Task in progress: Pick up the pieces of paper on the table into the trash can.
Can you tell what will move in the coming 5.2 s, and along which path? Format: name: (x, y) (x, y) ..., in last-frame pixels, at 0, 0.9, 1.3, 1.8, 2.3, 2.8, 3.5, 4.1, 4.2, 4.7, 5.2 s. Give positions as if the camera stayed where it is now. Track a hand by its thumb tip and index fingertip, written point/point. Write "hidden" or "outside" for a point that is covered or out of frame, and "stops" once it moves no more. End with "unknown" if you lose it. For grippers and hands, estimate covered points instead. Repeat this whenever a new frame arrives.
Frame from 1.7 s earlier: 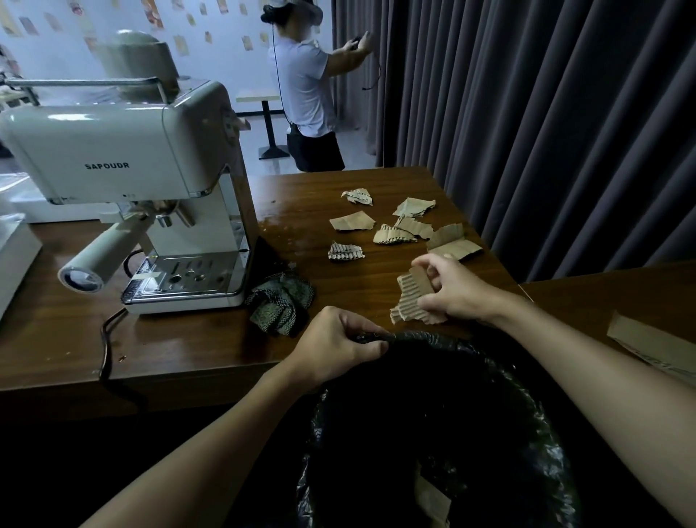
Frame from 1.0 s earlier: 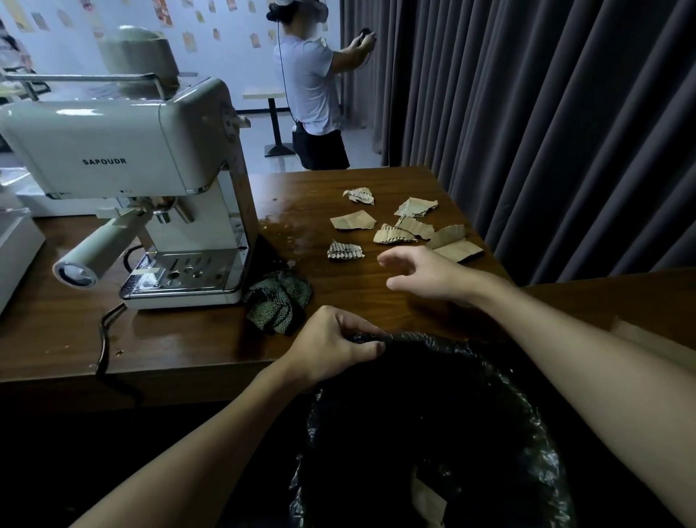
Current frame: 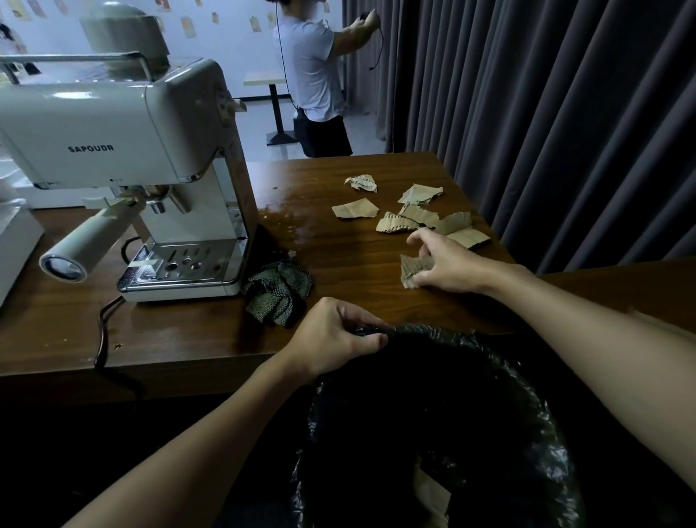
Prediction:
folded cardboard piece: (461, 230) (457, 236) (451, 269) (459, 275) (441, 504) stops
rounded corrugated cardboard scrap: (395, 223) (395, 223) (395, 223) (395, 223) (395, 223) (393, 223) (407, 262) (421, 276) (426, 278) hidden hidden
right hand: (406, 280)/(402, 248) (445, 257)/(448, 236) (450, 267)/(453, 267) (465, 272)/(466, 242) (450, 273)/(438, 254) (397, 242)/(400, 211) (419, 257)/(419, 254) (419, 289)/(416, 251) (423, 291)/(422, 265) (425, 260)/(417, 249) (419, 243)/(423, 215)

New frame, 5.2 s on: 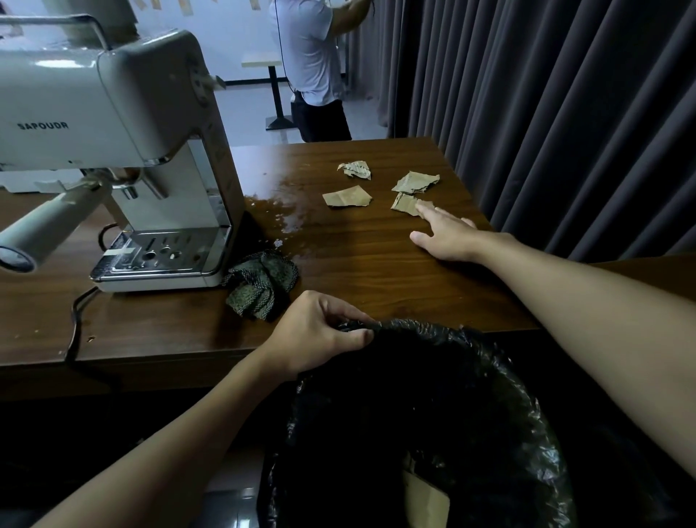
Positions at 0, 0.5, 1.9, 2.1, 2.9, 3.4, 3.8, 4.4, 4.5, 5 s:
trash can with black liner: (419, 435) (419, 436) (372, 431) (370, 426) (371, 438) (369, 454) (376, 455) (373, 432) (372, 426) (372, 414)
small torn cardboard scrap: (410, 205) (402, 244) (409, 490) stops
flat brown cardboard scrap: (347, 197) (347, 197) (347, 197) (344, 197) (382, 255) (420, 276) (410, 333) (380, 507) stops
layered cardboard scrap: (415, 182) (415, 182) (415, 182) (415, 182) (415, 182) (415, 182) (415, 182) (415, 182) (415, 182) (399, 202)
left hand: (372, 332)/(376, 324) (372, 331)/(377, 323) (338, 325)/(339, 317) (338, 325)/(339, 316) (337, 324)/(338, 316) (340, 326)/(343, 323) (343, 330)/(345, 326) (337, 322)/(339, 318) (337, 321)/(339, 315) (341, 320)/(341, 311)
right hand: (411, 233)/(416, 204) (410, 240)/(414, 242) (350, 235)/(351, 200) (344, 225)/(352, 198) (374, 245)/(381, 238) (410, 258)/(415, 253) (409, 293)/(390, 291) (412, 234)/(416, 208) (406, 225)/(414, 199) (398, 203)/(394, 199)

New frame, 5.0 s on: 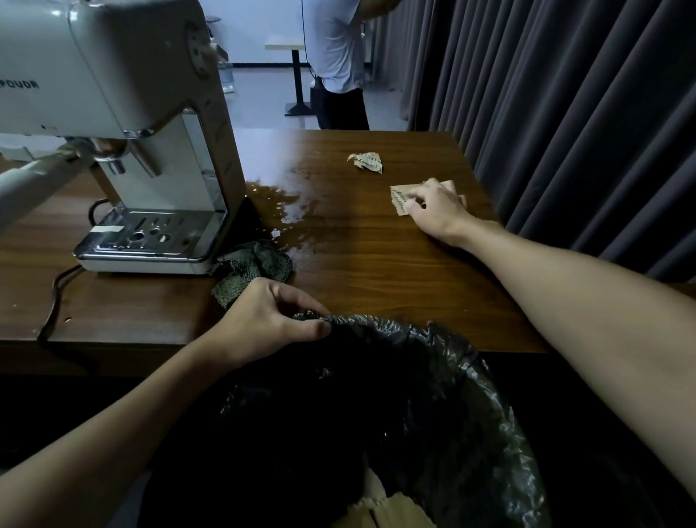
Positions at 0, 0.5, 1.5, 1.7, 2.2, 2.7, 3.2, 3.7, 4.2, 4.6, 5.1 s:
trash can with black liner: (353, 433) (352, 453) (349, 436) (348, 418) (347, 404) (349, 427) (358, 475) outside outside outside outside
layered cardboard scrap: (409, 199) (409, 236) (384, 497) (384, 497) (384, 497) (384, 497) (384, 497) hidden hidden hidden hidden
crumpled pale cardboard scrap: (367, 161) (367, 161) (367, 161) (367, 161) (362, 162) (361, 209) (416, 262) hidden hidden hidden hidden
rectangular cardboard piece: hidden hidden hidden hidden hidden hidden hidden outside outside outside (691, 385)
left hand: (330, 325)/(331, 315) (328, 327)/(328, 320) (331, 327)/(332, 321) (336, 326)/(335, 317) (334, 320)/(333, 315) (331, 326)/(331, 318) (331, 330)/(330, 335) (436, 382)/(431, 387) (565, 460)/(633, 462) (547, 447)/(600, 439) (568, 427)/(636, 443)
right hand: (407, 200)/(404, 196) (402, 243)/(402, 217) (375, 220)/(374, 199) (367, 207)/(378, 179) (359, 187)/(370, 165) (368, 212)/(372, 215) (423, 265)/(415, 246) (520, 451)/(511, 446) outside outside outside

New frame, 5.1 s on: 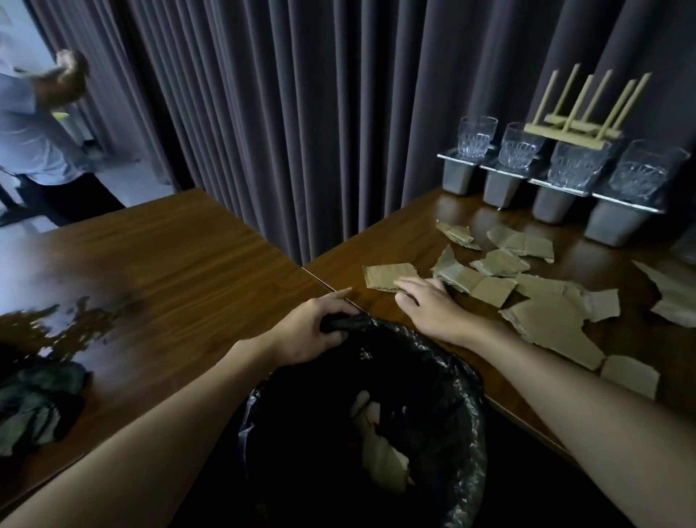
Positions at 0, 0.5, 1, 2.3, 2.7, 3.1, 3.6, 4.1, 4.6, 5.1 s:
trash can with black liner: (362, 425) (381, 444) (387, 455) (418, 492) (417, 489) (417, 490) (415, 484) (412, 480) (414, 481) (406, 473)
rectangular cardboard piece: (389, 277) (423, 311) (452, 311) (433, 468) stops
oblong cardboard piece: (630, 376) (630, 376) (630, 376) (580, 392) (590, 398) (581, 395) (490, 421) (409, 507) (409, 507) hidden
large cardboard piece: (552, 328) (552, 328) (552, 328) (552, 328) (552, 328) (552, 328) (552, 328) (514, 339) (519, 360) (386, 486)
left hand: (343, 336)/(367, 319) (360, 344)/(380, 330) (365, 349)/(384, 331) (400, 371)/(421, 355) (397, 367)/(418, 350) (395, 368)/(415, 351) (392, 364)/(414, 351) (391, 362)/(412, 348) (390, 364)/(409, 350) (385, 360)/(403, 346)
right hand: (399, 291)/(394, 279) (418, 314)/(434, 306) (464, 304)/(466, 293) (569, 401)/(608, 354) (570, 414)/(609, 356) (583, 386)/(586, 362) (502, 361)/(495, 346) (529, 357)/(528, 350) (537, 366)/(561, 331) (501, 345)/(497, 328)

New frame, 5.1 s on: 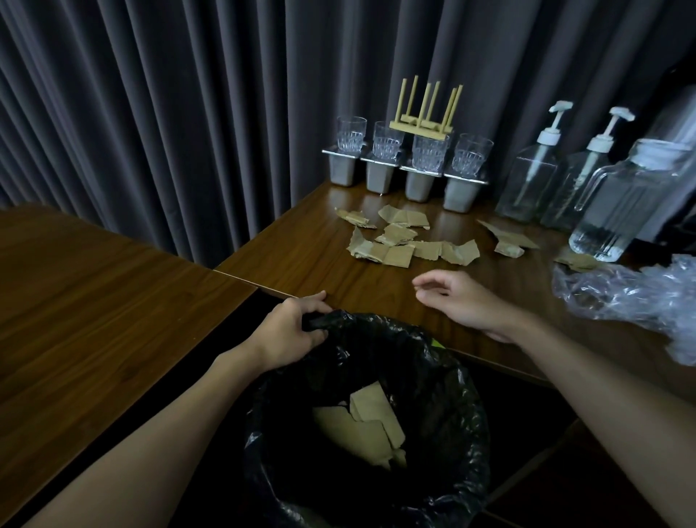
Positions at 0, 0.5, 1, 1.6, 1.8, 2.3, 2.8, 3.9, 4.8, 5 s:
trash can with black liner: (367, 422) (365, 414) (366, 414) (361, 409) (362, 407) (366, 410) (363, 421) stops
long creased cardboard piece: (380, 250) (380, 250) (381, 250) (357, 248) (358, 247) (351, 246) (396, 341) (394, 448) stops
small flat cardboard scrap: (427, 250) (427, 250) (427, 250) (427, 250) (427, 250) (427, 250) (427, 250) (400, 274) hidden hidden
right hand: (416, 292)/(408, 281) (394, 272)/(394, 253) (387, 281)/(388, 267) (395, 258)/(393, 255) (384, 255)/(386, 245) (385, 256)/(388, 250) (404, 291)/(393, 287) (406, 271)/(401, 265) (445, 262)/(443, 252) (448, 266)/(455, 249)

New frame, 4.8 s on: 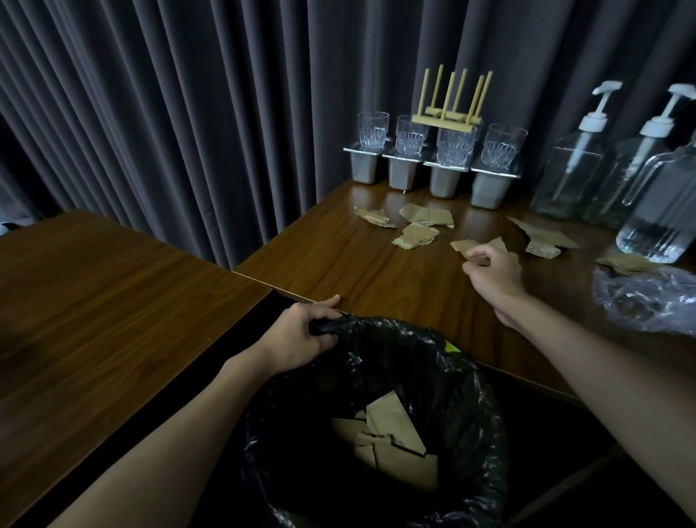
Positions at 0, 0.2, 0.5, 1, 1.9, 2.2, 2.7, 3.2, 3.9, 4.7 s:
trash can with black liner: (375, 427) (374, 426) (376, 424) (375, 425) (376, 418) (377, 417) (375, 415) (377, 415) (368, 401) (367, 423)
bent cardboard scrap: (478, 248) (479, 250) (467, 250) (389, 343) hidden hidden hidden hidden hidden hidden
ragged cardboard scrap: (415, 235) (415, 235) (415, 235) (415, 235) (411, 246) (410, 261) (414, 289) (375, 448) stops
jagged cardboard scrap: (375, 217) (375, 217) (375, 217) (375, 217) (375, 217) (375, 217) (375, 217) (375, 217) (362, 229) (394, 272)
right hand: (467, 264)/(465, 253) (472, 268)/(480, 249) (475, 260)/(482, 256) (420, 262)/(424, 296) (403, 256)/(406, 244) (406, 261)/(406, 249) (403, 280)/(408, 261) (372, 270)/(369, 258) (365, 236)/(370, 225) (391, 287)/(385, 278)

